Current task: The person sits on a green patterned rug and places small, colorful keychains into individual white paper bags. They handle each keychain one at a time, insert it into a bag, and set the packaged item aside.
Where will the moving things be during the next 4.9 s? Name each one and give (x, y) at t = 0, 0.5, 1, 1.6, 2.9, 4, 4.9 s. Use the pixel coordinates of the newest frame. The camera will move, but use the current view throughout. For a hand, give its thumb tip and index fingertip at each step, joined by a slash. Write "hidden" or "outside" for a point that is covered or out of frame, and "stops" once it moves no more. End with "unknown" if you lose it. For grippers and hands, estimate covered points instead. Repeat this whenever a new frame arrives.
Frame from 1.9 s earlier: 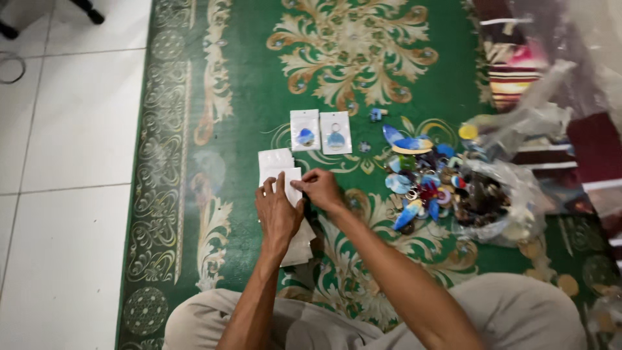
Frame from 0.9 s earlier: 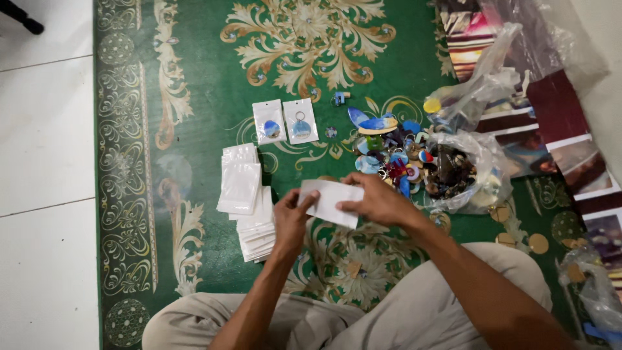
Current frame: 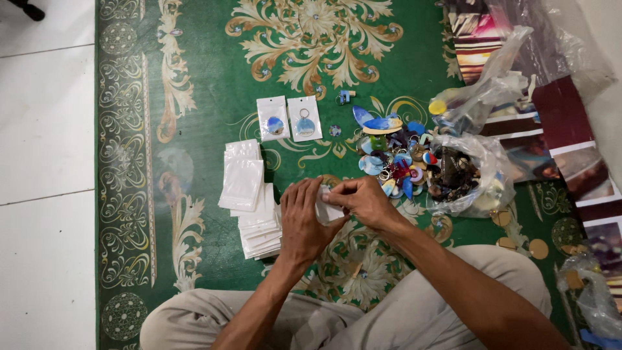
small white packaging bag: (328, 204) (318, 199) (314, 192) (322, 187) (307, 197) (321, 206) (313, 201)
left hand: (348, 216)/(321, 178) (338, 214)/(312, 175) (344, 219)/(306, 168) (321, 196)/(321, 199) (306, 201)/(303, 210) (329, 220)/(322, 187) (320, 205)/(314, 185)
right hand: (324, 197)/(327, 197) (324, 200)/(324, 200) (322, 196)/(326, 196) (319, 205)/(325, 203) (316, 203)/(314, 206) (321, 202)/(324, 197) (311, 216)/(310, 205)

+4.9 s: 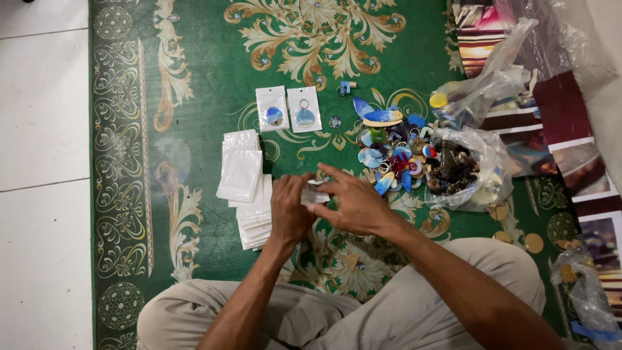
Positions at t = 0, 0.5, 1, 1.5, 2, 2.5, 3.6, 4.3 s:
small white packaging bag: (314, 192) (307, 189) (206, 162) (215, 162) (225, 162) (235, 162) (310, 186) (305, 189)
round light blue keychain: hidden hidden hidden hidden hidden hidden (373, 132) (335, 162)
stack of white packaging bags: (246, 189) (246, 189) (255, 190) (235, 188) (218, 186) stops
left hand: (320, 197)/(314, 177) (322, 196)/(309, 178) (228, 154)/(218, 164) (234, 159)/(235, 171) (215, 156)/(219, 172) (269, 159)/(246, 156) (334, 196)/(322, 177) (326, 203)/(313, 172)
right hand: (312, 207)/(311, 196) (307, 199)/(301, 190) (271, 172)/(293, 173) (231, 177)/(253, 162) (217, 175)/(234, 154) (306, 165)/(310, 152) (381, 123)/(375, 128) (343, 164)/(344, 167)

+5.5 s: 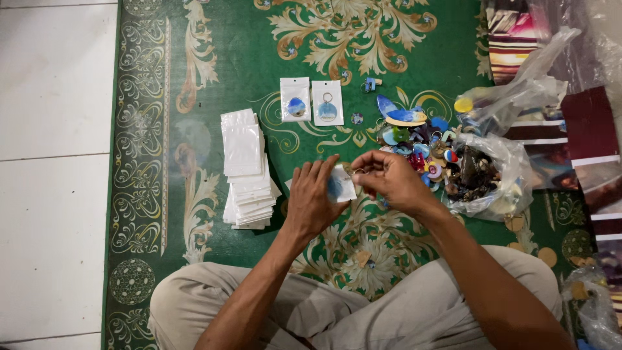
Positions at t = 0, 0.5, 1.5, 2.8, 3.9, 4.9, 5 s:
small white packaging bag: (335, 185) (338, 185) (335, 183) (329, 155) (342, 171) (335, 173) (334, 172)
round light blue keychain: (335, 186) (332, 191) (331, 189) (329, 157) (337, 181) stops
left hand: (346, 202)/(339, 155) (359, 201)/(335, 156) (359, 193)/(329, 153) (319, 160)/(322, 158) (333, 193)/(329, 162) (335, 170)/(336, 161) (336, 170)/(337, 162)
right hand: (352, 180)/(353, 171) (347, 178)/(347, 169) (343, 181)/(341, 170) (356, 157)/(360, 152) (372, 154)/(369, 149) (345, 171)/(349, 174) (346, 171)/(350, 178)

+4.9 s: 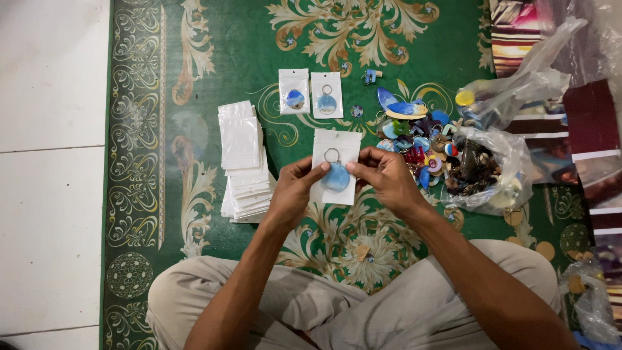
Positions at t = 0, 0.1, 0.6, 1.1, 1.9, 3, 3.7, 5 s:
small white packaging bag: (334, 166) (333, 165) (341, 172) (334, 173) (333, 173) (334, 181) (336, 187) (341, 162)
round light blue keychain: (335, 176) (335, 175) (342, 182) (336, 184) (335, 187) (332, 194) (336, 200) (339, 175)
left hand: (334, 163)/(335, 154) (335, 163)/(336, 156) (338, 172)/(336, 168) (336, 173)/(332, 164) (337, 170)/(329, 163) (323, 159)/(329, 167) (334, 166)/(336, 172) (338, 174)/(336, 169)
right hand: (344, 164)/(348, 167) (345, 165)/(349, 172) (345, 168)/(350, 170) (339, 170)/(348, 177) (336, 169)/(340, 174) (344, 160)/(353, 171) (335, 170)/(340, 175) (359, 143)/(360, 150)

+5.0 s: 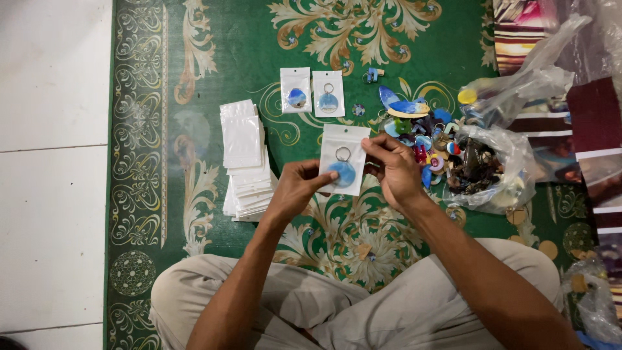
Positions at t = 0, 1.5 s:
small white packaging bag: (343, 159) (329, 146)
round light blue keychain: (341, 173) (330, 158)
left hand: (340, 172)/(338, 167) (334, 167)/(328, 159)
right hand: (361, 141)/(362, 147) (337, 166)/(341, 162)

